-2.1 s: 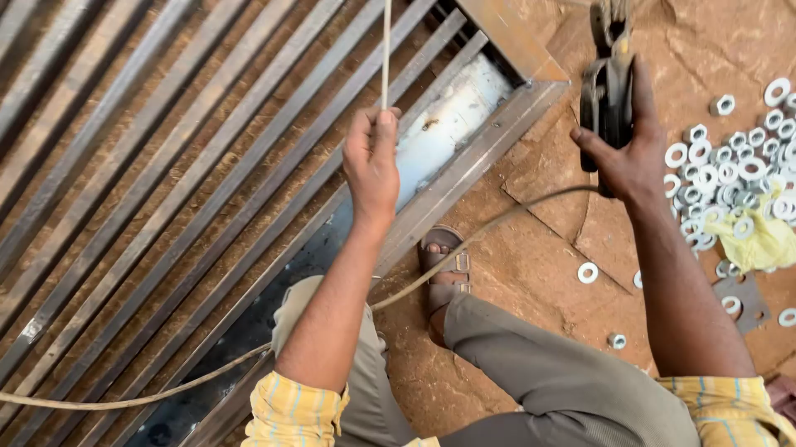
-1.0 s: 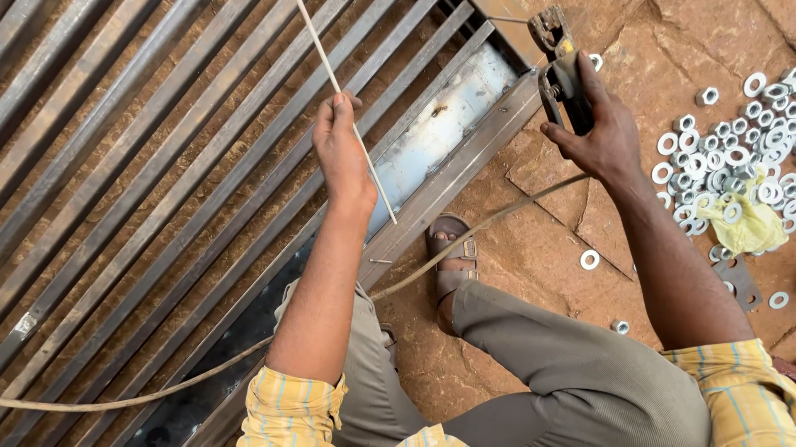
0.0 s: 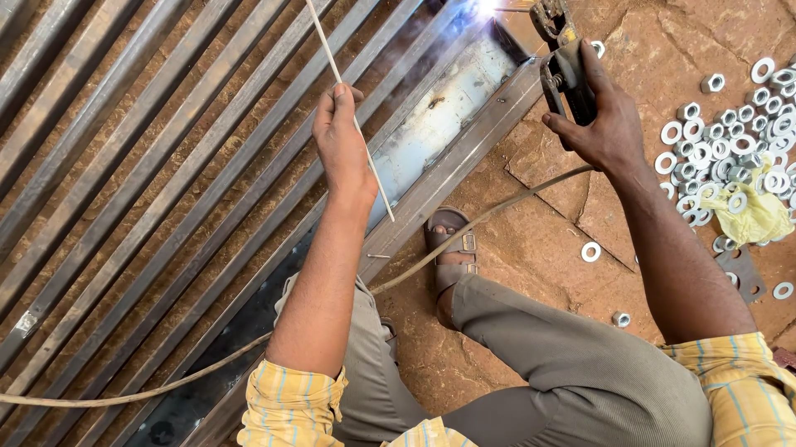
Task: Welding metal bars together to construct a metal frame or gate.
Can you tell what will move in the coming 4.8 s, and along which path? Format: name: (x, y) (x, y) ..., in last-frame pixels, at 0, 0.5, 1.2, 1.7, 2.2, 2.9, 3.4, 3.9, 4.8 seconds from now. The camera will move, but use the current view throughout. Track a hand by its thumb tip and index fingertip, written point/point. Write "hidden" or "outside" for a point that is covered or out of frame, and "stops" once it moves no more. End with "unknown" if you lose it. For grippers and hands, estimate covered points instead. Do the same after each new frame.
black welding electrode holder: (567, 71) (569, 70) (565, 73) (566, 74) (571, 73) (566, 77) (566, 76) (614, 118) (590, 138)
long pale welding rod: (348, 106) (350, 107) (350, 105) (353, 105) (355, 104) (356, 105) (357, 105) (362, 98) (391, 110)
left hand: (345, 88)/(363, 99) (340, 86)/(360, 97) (345, 89)/(365, 100) (349, 87)/(368, 99) (352, 86)/(371, 98) (350, 86)/(369, 97) (352, 86)/(371, 99) (359, 86)/(375, 99) (398, 108)/(390, 107)
right hand: (545, 123)/(588, 43) (543, 124)/(589, 43) (543, 123)/(586, 45) (545, 124)/(585, 46) (550, 122)/(593, 47) (545, 130)/(587, 50) (545, 126)/(584, 50) (579, 162)/(639, 104) (561, 177)/(603, 134)

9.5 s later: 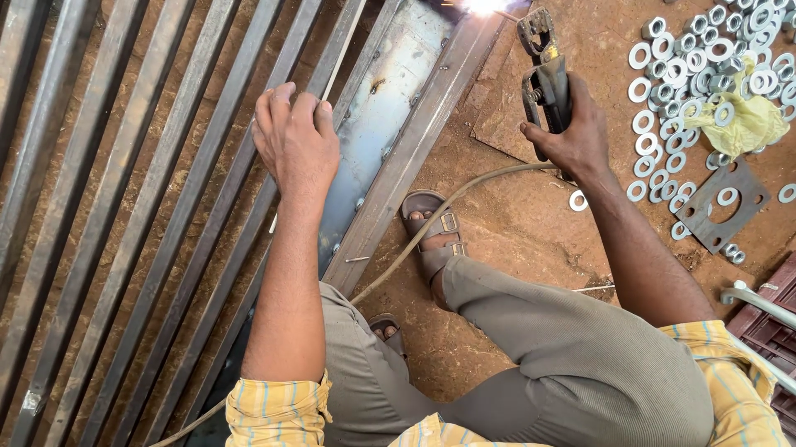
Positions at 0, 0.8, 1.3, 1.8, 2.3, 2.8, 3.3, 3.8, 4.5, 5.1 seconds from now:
black welding electrode holder: (547, 82) (549, 81) (548, 80) (552, 79) (554, 77) (553, 76) (557, 75) (554, 75) (557, 75) (561, 72)
right hand: (526, 129)/(564, 76) (527, 128)/(566, 76) (526, 128)/(564, 77) (529, 126)/(567, 75) (529, 124)/(567, 72) (529, 122)/(571, 71) (532, 120)/(571, 71) (530, 122)/(570, 73) (535, 120)/(573, 72) (537, 115)/(573, 68)

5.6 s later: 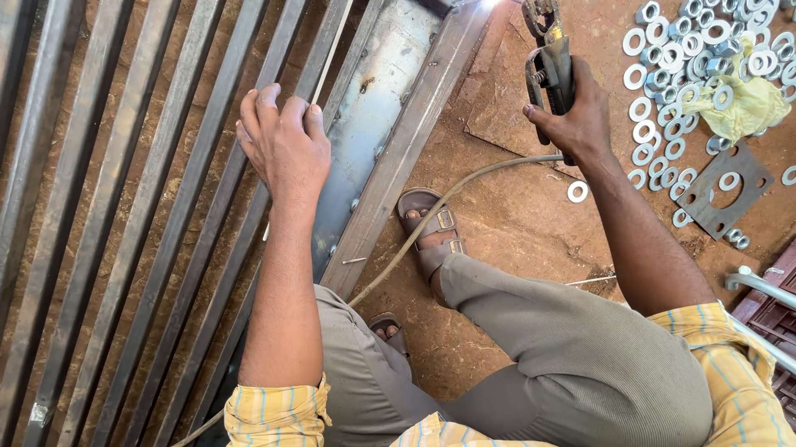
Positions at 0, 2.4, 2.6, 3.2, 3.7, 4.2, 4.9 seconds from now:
black welding electrode holder: (551, 65) hidden (508, 108) (413, 116) (425, 115) (433, 99) (440, 93)
long pale welding rod: (311, 109) (51, 190) (53, 198) (64, 201) (59, 196) stops
left hand: (314, 111)/(307, 114) (83, 197)/(39, 190) (85, 203)/(53, 201) (87, 202)/(71, 210) (86, 196)/(66, 202) stops

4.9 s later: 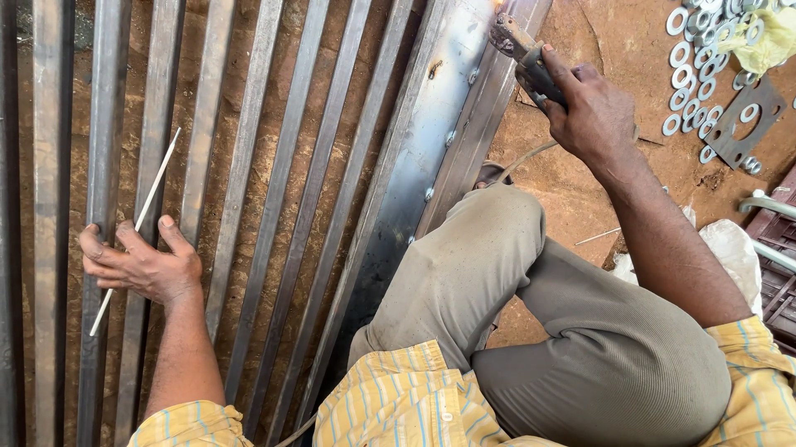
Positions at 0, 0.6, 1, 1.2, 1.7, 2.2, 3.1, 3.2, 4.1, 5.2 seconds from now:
black welding electrode holder: (534, 68) (533, 73) (556, 82) (555, 77) (560, 69) (559, 68) (562, 67) (561, 67) (556, 62) (553, 64)
long pale welding rod: (136, 231) (136, 231) (131, 229) (130, 230) (130, 232) (131, 233) (379, 105) stops
left hand: (162, 226)/(141, 236) (164, 228)/(140, 234) (157, 227)/(138, 234) (156, 226)/(137, 234) (157, 228)/(136, 234) (157, 228)/(135, 234) (384, 102)/(375, 98) (383, 102)/(374, 97) (389, 102)/(376, 98) (399, 103)/(377, 98)
right hand: (548, 106)/(550, 50) (547, 104)/(544, 58) (570, 116)/(568, 74) (578, 100)/(571, 69) (586, 90)/(576, 63) (585, 89)/(575, 62) (588, 89)/(580, 61) (586, 90)/(579, 64) (576, 88)/(576, 56) (574, 90)/(573, 58)

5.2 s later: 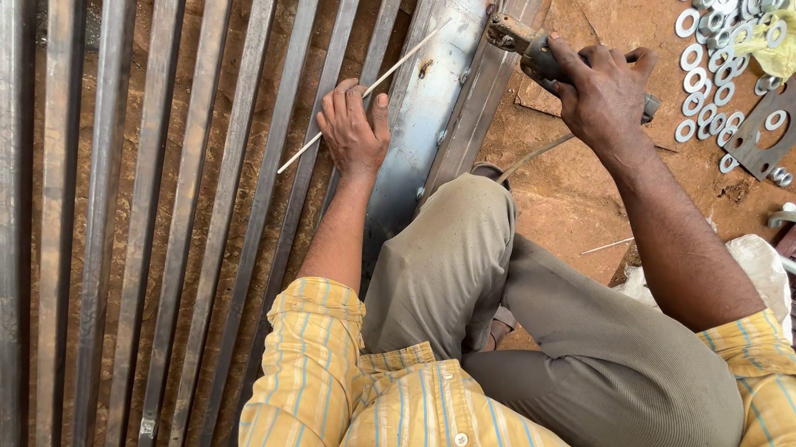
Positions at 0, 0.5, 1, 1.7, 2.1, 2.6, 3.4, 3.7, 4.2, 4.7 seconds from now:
black welding electrode holder: (541, 57) (760, 80) outside outside hidden hidden outside outside outside outside
long pale welding rod: (363, 96) (360, 91) (364, 87) outside outside outside (546, 161) (575, 73) (544, 78) (534, 80)
left hand: (382, 95)/(365, 92) (380, 86)/(363, 82) (371, 89)/(361, 88) outside outside outside (588, 183)/(563, 188) (563, 54)/(534, 64) (533, 40)/(524, 46) (521, 35)/(508, 47)
right hand: (564, 84)/(561, 50) (720, 77)/(743, 37) unknown

